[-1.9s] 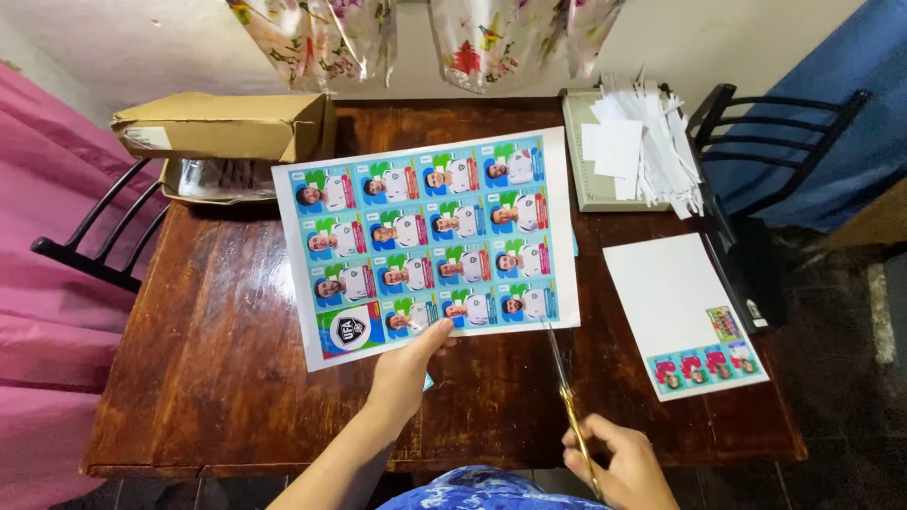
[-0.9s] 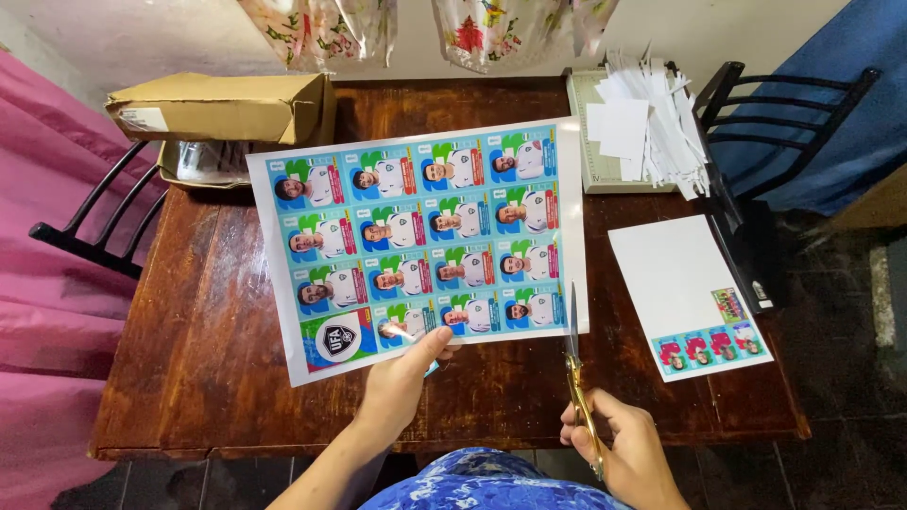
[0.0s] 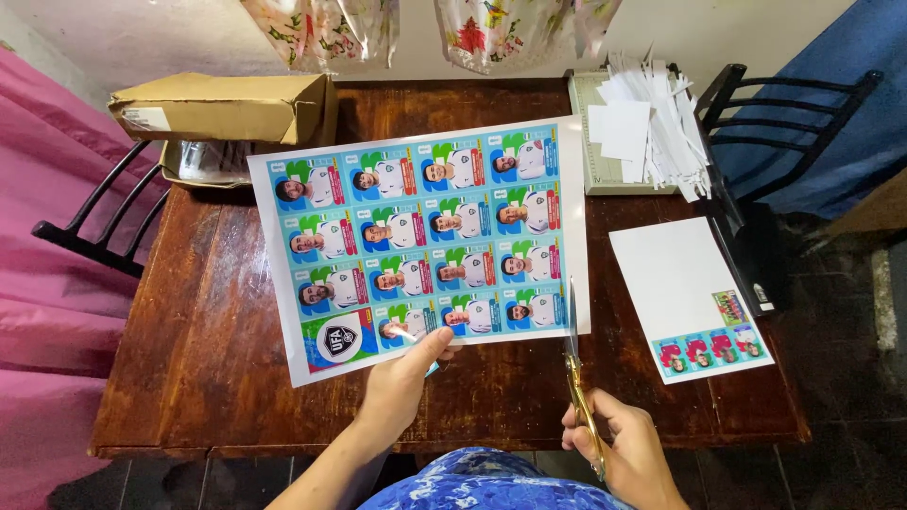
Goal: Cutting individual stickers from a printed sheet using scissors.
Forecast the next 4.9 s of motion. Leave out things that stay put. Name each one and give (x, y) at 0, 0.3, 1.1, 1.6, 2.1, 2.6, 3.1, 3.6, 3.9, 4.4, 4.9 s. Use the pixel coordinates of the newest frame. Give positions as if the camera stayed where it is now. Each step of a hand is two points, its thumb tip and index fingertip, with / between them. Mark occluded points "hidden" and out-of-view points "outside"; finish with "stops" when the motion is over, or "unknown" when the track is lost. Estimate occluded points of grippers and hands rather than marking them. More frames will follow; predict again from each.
sticker sheet of white-shirted soccer players: (424, 249) (422, 247) (418, 246) (418, 245) (418, 246) (414, 247) (419, 260) (415, 291) (422, 297) stops
left hand: (442, 335)/(451, 332) (444, 333)/(449, 330) (439, 333)/(446, 329) (439, 334)/(445, 333) (437, 334)/(445, 336) (436, 334)/(444, 335) (428, 345)/(434, 350) (431, 372)/(439, 365) (433, 380)/(442, 377) stops
right hand: (568, 427)/(573, 425) (563, 427)/(571, 427) (563, 430)/(573, 430) (564, 431)/(571, 428) (559, 429)/(571, 429) (557, 425)/(577, 435) (572, 436)/(569, 438) (576, 433)/(553, 420) (566, 427)/(551, 402) (559, 427)/(553, 411) (549, 422)/(556, 421)

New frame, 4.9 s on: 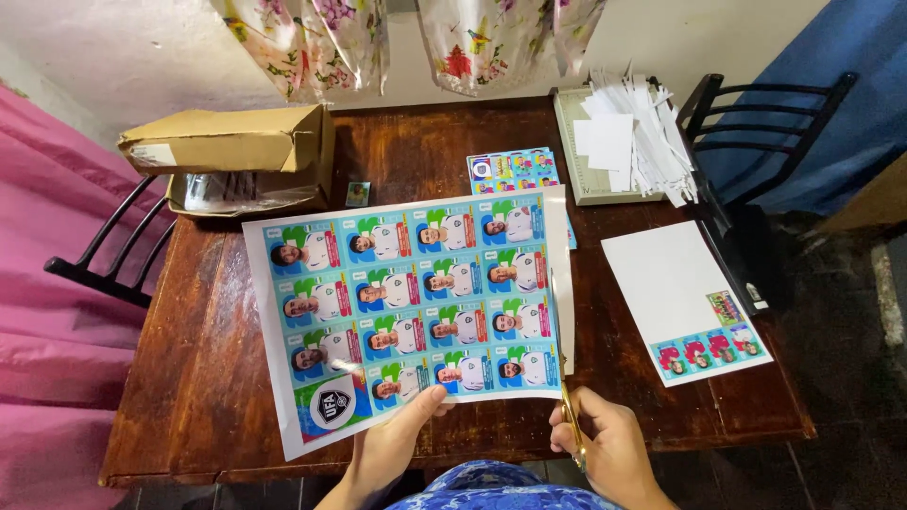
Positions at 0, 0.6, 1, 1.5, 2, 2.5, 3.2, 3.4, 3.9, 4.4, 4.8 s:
sticker sheet of white-shirted soccer players: (415, 312) (413, 312) (419, 315) (433, 338) (436, 337) (435, 336) (439, 337) (444, 345) (456, 350) (423, 309) (377, 273)
gold-handled scissors: (563, 382) (562, 389) (561, 369) (564, 345) (568, 352) (567, 357) (568, 360) (572, 360) (560, 371) (573, 350) (553, 373)
left hand: (439, 392)/(446, 385) (437, 390)/(444, 383) (434, 395)/(442, 391) (442, 413)/(450, 406) (444, 414)/(452, 404) (443, 414)/(447, 399) (446, 413)/(451, 405) (448, 417)/(452, 402) (460, 417)/(460, 399) (383, 358)/(387, 344) (351, 312)/(341, 276)
right hand: (550, 426)/(557, 424) (548, 425)/(560, 431) (563, 419)/(552, 414) (559, 400)/(546, 367) (556, 398)/(563, 400) (548, 397)/(561, 404) (550, 395)/(565, 405) (554, 391)/(567, 403) (545, 384)/(551, 401) (564, 374)/(573, 395) (551, 417)/(569, 426)

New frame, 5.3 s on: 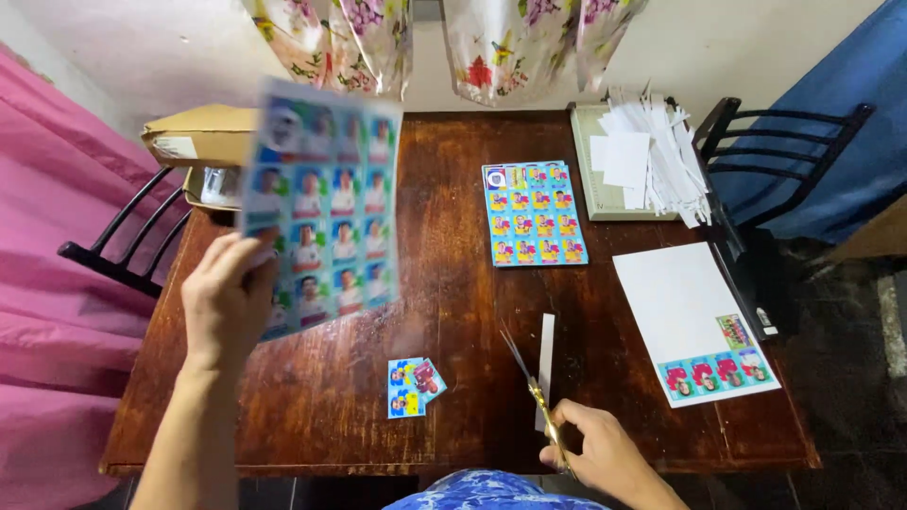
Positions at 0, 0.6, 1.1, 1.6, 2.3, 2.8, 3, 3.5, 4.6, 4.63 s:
sticker sheet of white-shirted soccer players: (322, 213) (400, 217) (424, 226) (422, 229) (419, 225) (415, 226) (413, 227) (410, 231) (437, 286) (437, 286)
gold-handled scissors: (536, 390) (548, 387) (556, 389) (557, 389) (558, 388) (560, 385) (559, 384) (554, 393) (565, 396) (565, 396)
left hand: (274, 266)/(276, 248) (354, 285)/(339, 247) (371, 298)/(359, 259) (370, 300)/(356, 261) (368, 302)/(353, 263) (368, 300)/(350, 264) (368, 301)/(353, 263) (366, 303)/(350, 264) (388, 348)/(378, 311) (387, 349)/(378, 312)
right hand: (538, 454)/(557, 430) (546, 451)/(549, 437) (561, 453)/(558, 447) (561, 458)/(558, 446) (564, 462)/(561, 450) (548, 458)/(567, 455) (546, 454)/(566, 455) (549, 466)/(562, 463) (557, 459)/(556, 442) (557, 458)/(557, 444)

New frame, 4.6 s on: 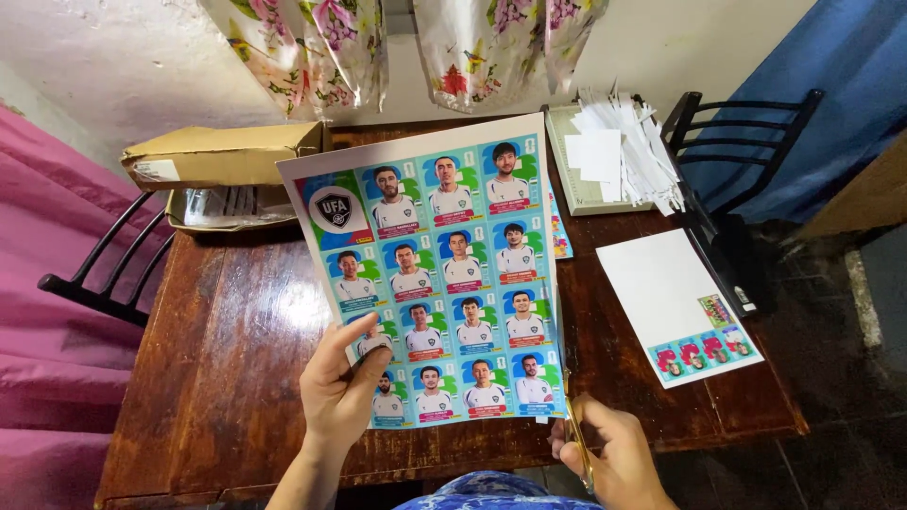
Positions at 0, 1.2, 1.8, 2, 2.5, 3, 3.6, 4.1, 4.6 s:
sticker sheet of white-shirted soccer players: (432, 288) (428, 285) (457, 327) (459, 327) (458, 328) (457, 326) (453, 322) (465, 343) (463, 337)
gold-handled scissors: (565, 385) (562, 383) (569, 369) (571, 373) (572, 379) (568, 381) (566, 384) (573, 340) (571, 331)
left hand: (387, 354)/(375, 318) (384, 352)/(373, 315) (402, 385)/(398, 345) (400, 385)/(395, 347) (401, 384)/(396, 348) (401, 385)/(396, 348) (399, 378)/(395, 341) (403, 390)/(400, 355) (405, 389)/(402, 353)
right hand: (563, 446)/(561, 433) (548, 438)/(570, 441) (565, 423)/(553, 407) (569, 427)/(559, 414) (562, 425)/(558, 413) (555, 423)/(574, 429) (549, 415)/(569, 423) (572, 388)/(548, 367) (564, 378)/(551, 361)

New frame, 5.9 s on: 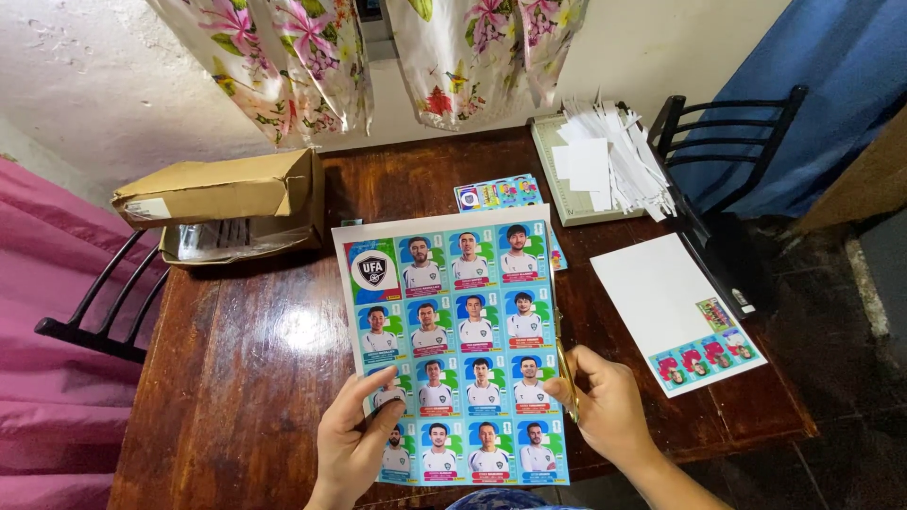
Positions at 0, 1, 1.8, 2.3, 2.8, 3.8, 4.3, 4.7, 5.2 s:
sticker sheet of white-shirted soccer players: (453, 350) (479, 378) (489, 372) (509, 340) (419, 300) (416, 288) stops
gold-handled scissors: (560, 344) (543, 361) (577, 239) (675, 239) (609, 339) (571, 383) stops
left hand: (399, 408)/(394, 371) (440, 413)/(437, 386) (397, 393)/(408, 379) (387, 414)/(386, 402) (364, 368)/(360, 342) (350, 352)/(344, 323) stops
right hand: (541, 382)/(561, 387) (527, 365)/(535, 383) (562, 303)/(569, 286) (623, 298)/(638, 286) (604, 379)/(600, 373) (577, 447)/(579, 444) stops

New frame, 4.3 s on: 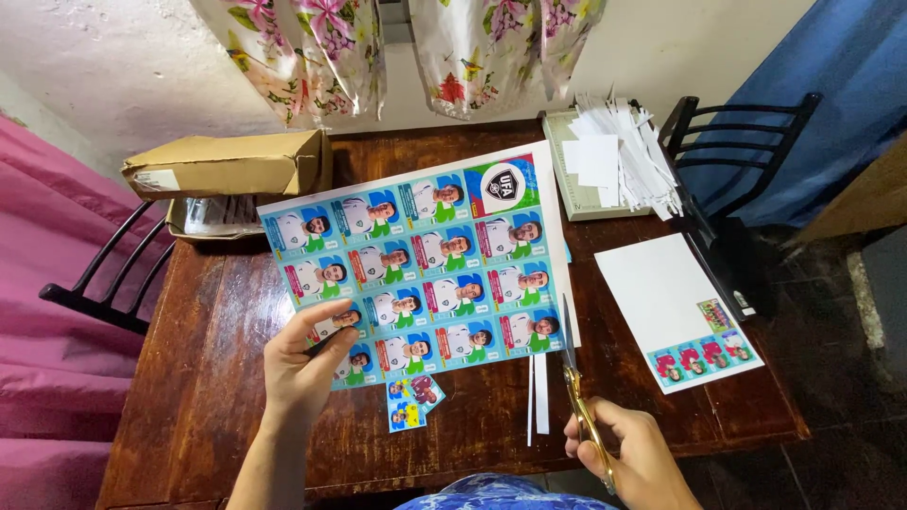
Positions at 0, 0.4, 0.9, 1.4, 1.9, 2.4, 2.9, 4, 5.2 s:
sticker sheet of white-shirted soccer players: (422, 273) (422, 273) (420, 276) (420, 277) (420, 275) (416, 275) (415, 279) (431, 321) (449, 351)
left hand: (353, 337)/(347, 306) (354, 337)/(348, 308) (352, 340)/(346, 310) (351, 339)/(347, 310) (350, 337)/(345, 307) (348, 339)/(343, 309) (345, 342)/(340, 311) (359, 373)/(358, 343) (372, 396)/(376, 366)
right hand: (577, 441)/(576, 436) (575, 438)/(575, 435) (572, 443)/(574, 434) (575, 443)/(571, 432) (563, 445)/(578, 442) (558, 442)/(577, 444) (564, 447)/(577, 449) (557, 430)/(565, 430) (567, 408)/(556, 386)

